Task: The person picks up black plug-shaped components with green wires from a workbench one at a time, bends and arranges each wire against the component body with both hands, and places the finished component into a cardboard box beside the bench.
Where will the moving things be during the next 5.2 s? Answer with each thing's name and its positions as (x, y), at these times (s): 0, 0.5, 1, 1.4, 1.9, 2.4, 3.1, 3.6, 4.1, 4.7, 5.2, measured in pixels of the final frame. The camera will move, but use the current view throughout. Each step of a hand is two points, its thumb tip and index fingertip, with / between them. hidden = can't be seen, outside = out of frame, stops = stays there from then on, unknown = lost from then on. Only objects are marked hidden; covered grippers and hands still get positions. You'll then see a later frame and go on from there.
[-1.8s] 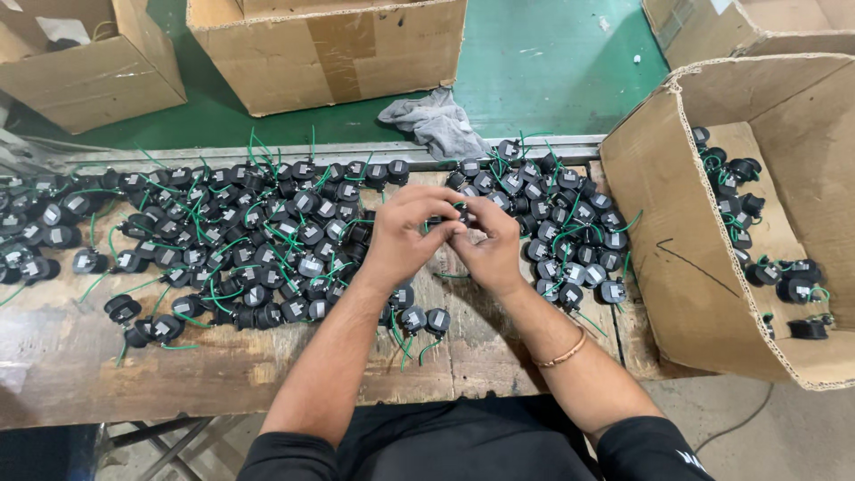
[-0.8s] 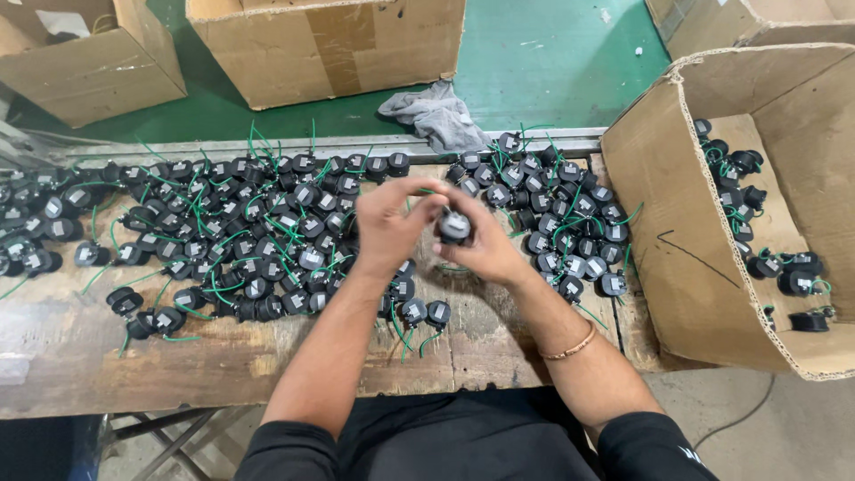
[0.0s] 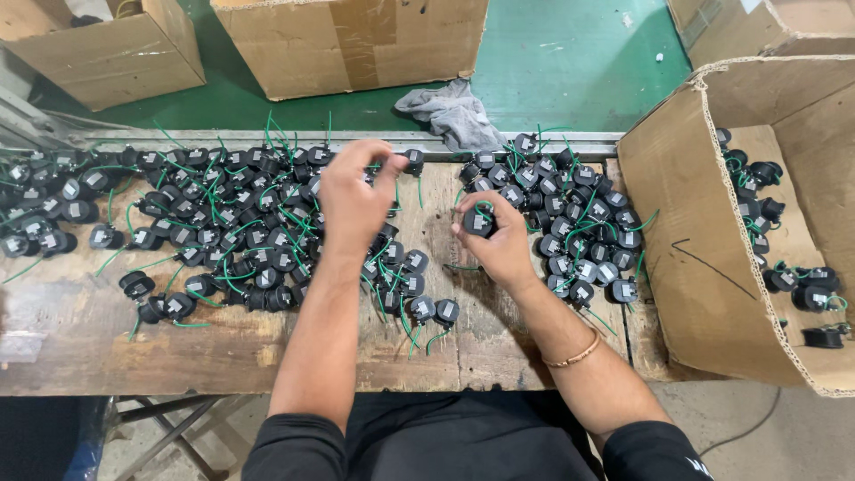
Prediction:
black plug component with green wire: hidden hidden (458, 226) (456, 225) (465, 230) (493, 223) (521, 216) (490, 227) (487, 236) (501, 218) (506, 225)
black plug component with green wire: hidden hidden hidden hidden hidden (421, 243) (429, 200) (466, 215) (462, 224) (484, 196) (490, 201)
black plug component with green wire: (373, 158) (373, 158) (373, 158) (373, 158) (373, 158) (373, 158) (373, 158) (373, 158) (379, 163) (421, 191) (461, 218)
left hand: (402, 162)/(386, 157) (395, 176)/(398, 177) (446, 196)/(451, 189) (449, 198)/(450, 198) (459, 221)/(468, 210) (452, 211)/(447, 204) (434, 186)/(431, 180) (457, 215)/(458, 203) (389, 170)/(388, 159) (401, 163)/(401, 148) (448, 198)/(452, 189)
right hand: (453, 227)/(463, 210) (465, 216)/(461, 202) (442, 246)/(444, 207) (449, 248)/(465, 214) (446, 251)/(456, 217) (456, 235)/(481, 212) (491, 215)/(489, 173) (451, 238)/(462, 207) (447, 249)/(455, 217) (478, 221)/(476, 180) (474, 231)/(481, 187)

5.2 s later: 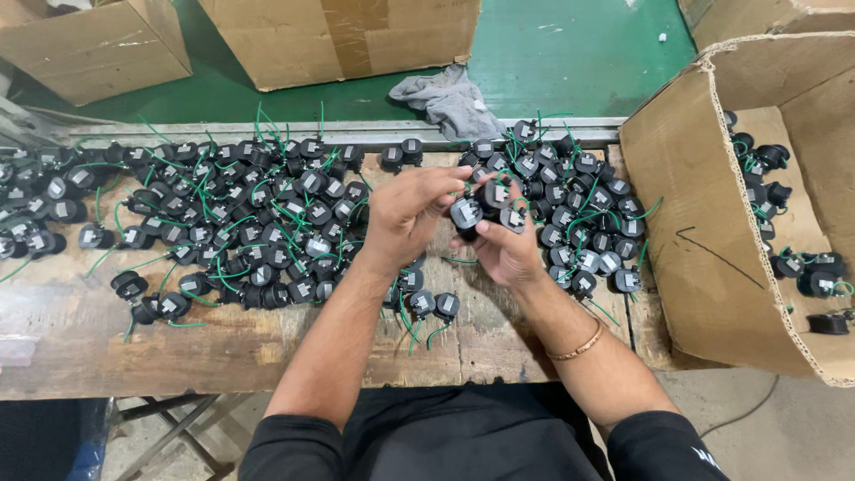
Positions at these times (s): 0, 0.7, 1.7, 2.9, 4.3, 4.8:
black plug component with green wire: (466, 214) (460, 211) (482, 203) (471, 181) hidden hidden
black plug component with green wire: hidden hidden (350, 169) (460, 208) (532, 182) hidden
left hand: (452, 194)/(457, 184) (464, 194)/(454, 186) (342, 157)/(342, 151) (447, 196)/(450, 189) (438, 173)/(424, 175) (414, 177)/(411, 143)
right hand: (479, 226)/(486, 180) (470, 229)/(488, 186) (507, 204)/(497, 173) (483, 213)/(496, 169) (557, 187)/(579, 140) unknown

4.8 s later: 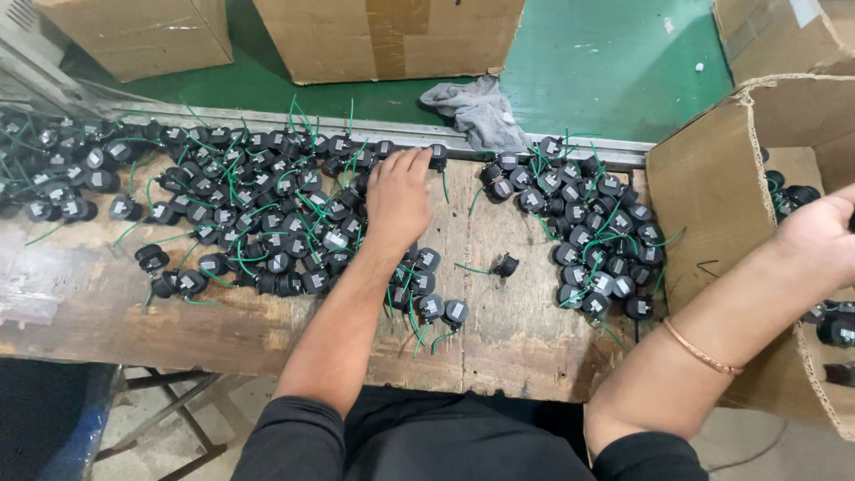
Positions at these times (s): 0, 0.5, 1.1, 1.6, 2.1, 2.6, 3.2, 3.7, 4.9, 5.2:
black plug component with green wire: (409, 180) (414, 191) (466, 214) (463, 228) (478, 221) (485, 220) (474, 229) hidden hidden hidden
black plug component with green wire: (437, 156) (437, 156) (437, 156) (437, 156) (421, 167) (433, 190) (449, 220) (449, 243) (482, 223) (538, 208)
black plug component with green wire: (505, 266) (505, 266) (505, 266) (505, 266) (505, 266) (505, 266) hidden hidden hidden (488, 274)
left hand: (426, 186)/(427, 151) (422, 204)/(414, 177) (457, 199)/(461, 183) (466, 218)/(453, 209) (434, 183)/(430, 158) (408, 196)/(413, 178) (443, 202)/(456, 193) (442, 204)/(445, 194) (458, 236)/(456, 218) (463, 290)/(469, 265)

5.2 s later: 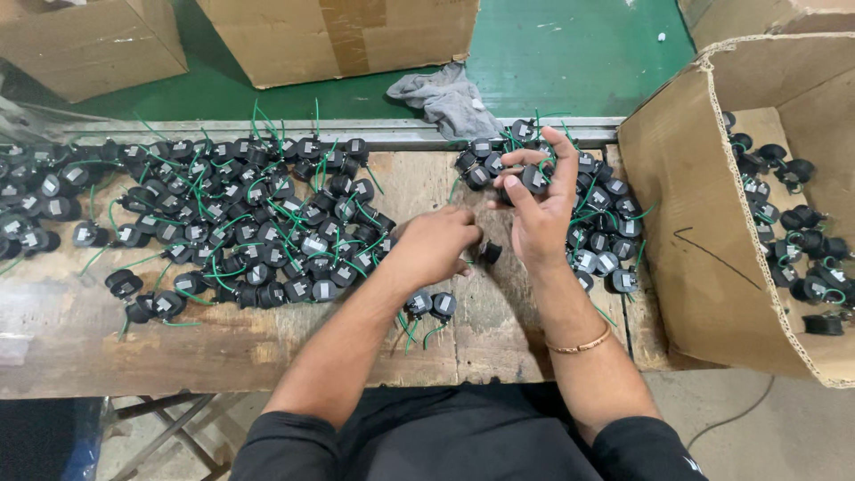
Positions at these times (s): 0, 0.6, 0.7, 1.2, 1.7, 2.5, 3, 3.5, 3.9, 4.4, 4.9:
black plug component with green wire: (533, 179) (475, 211) hidden hidden hidden hidden hidden hidden hidden hidden hidden
black plug component with green wire: (489, 251) (447, 211) (438, 225) (460, 212) (453, 221) (461, 214) (452, 223) (469, 215) (464, 214) (455, 220) (754, 134)
left hand: (466, 269)/(469, 244) (441, 198)/(437, 188) (442, 195)/(442, 185) (446, 208)/(449, 195) (454, 205)/(443, 190) (452, 213)/(460, 190) (460, 215)/(445, 200) (444, 217)/(422, 207) (452, 212)/(443, 206) (416, 167)/(411, 167) (401, 174)/(393, 145)
right hand: (507, 181)/(535, 142) (444, 232)/(456, 192) (428, 254)/(438, 210) (438, 235)/(453, 208) (433, 240)/(448, 208) (439, 239)/(455, 205) (434, 239)/(445, 208) (445, 235)/(458, 203) (442, 229)/(455, 194) (433, 240)/(445, 205) (807, 162)/(791, 140)

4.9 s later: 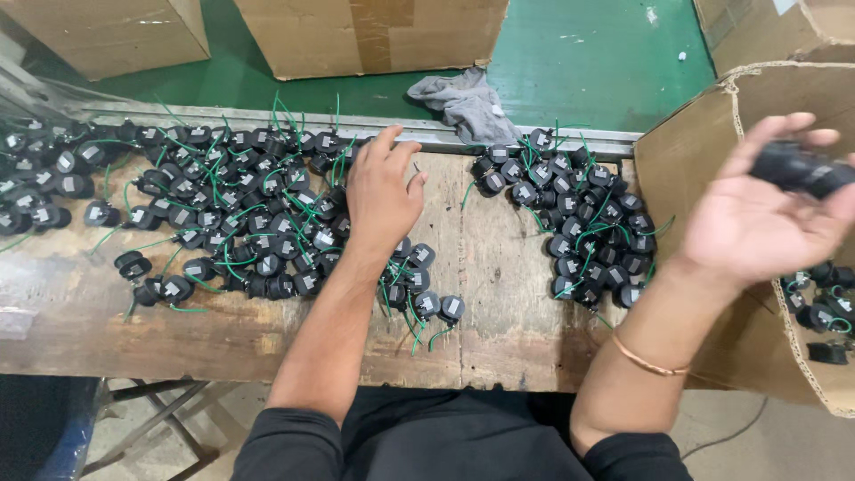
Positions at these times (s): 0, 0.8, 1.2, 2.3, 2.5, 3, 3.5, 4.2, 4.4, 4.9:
black plug component with green wire: hidden (403, 171) (415, 177) (476, 206) (464, 218) (453, 220) (493, 197) (481, 206) hidden hidden
black plug component with green wire: hidden hidden hidden hidden hidden hidden (379, 179) (417, 166) (458, 188) (468, 208)
left hand: (420, 179)/(415, 149) (407, 191)/(400, 157) (425, 196)/(410, 168) (459, 200)/(451, 177) (454, 198)/(447, 185) (466, 207)/(446, 196) (395, 181)/(375, 160) (429, 181)/(416, 160) (450, 203)/(453, 179) (447, 194)/(450, 176)
right hand: (834, 195)/(819, 171) (500, 194)/(505, 159) (468, 204)/(468, 172) (457, 227)/(458, 169) (449, 236)/(445, 201) (441, 229)/(451, 203) (464, 200)/(484, 177) (456, 209)/(464, 177) (448, 212)/(448, 186) (447, 225)/(451, 196)

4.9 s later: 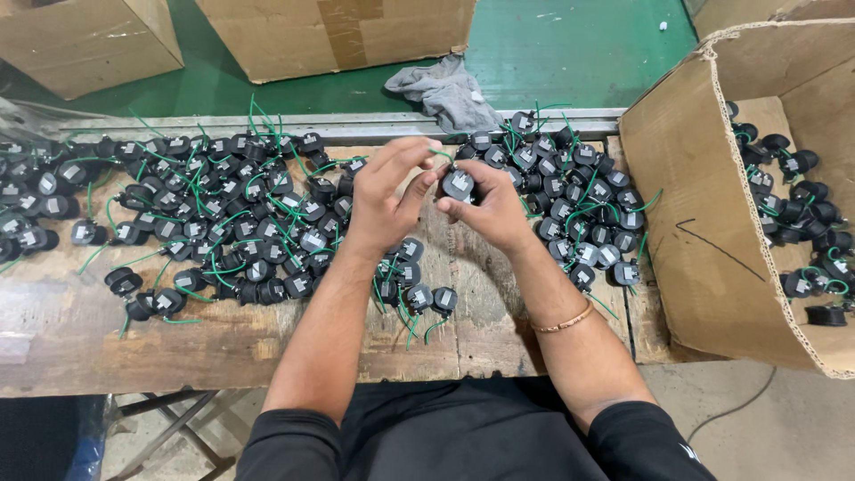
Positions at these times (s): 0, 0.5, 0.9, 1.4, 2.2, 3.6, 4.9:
black plug component with green wire: (458, 184) (458, 185) (451, 196) (466, 188) (483, 163) hidden hidden
black plug component with green wire: hidden hidden hidden hidden (370, 172) (448, 216) (463, 212)
left hand: (435, 171)/(437, 152) (444, 188)/(434, 179) (452, 180)/(429, 176) (367, 149)/(346, 145) (362, 168)/(364, 157) (451, 199)/(432, 187) (305, 341)/(194, 304)
right hand: (439, 204)/(442, 176) (433, 204)/(451, 172) (438, 203)/(445, 175) (435, 207)/(451, 172) (461, 171)/(482, 131) (449, 233)/(427, 198) (420, 226)/(446, 214)

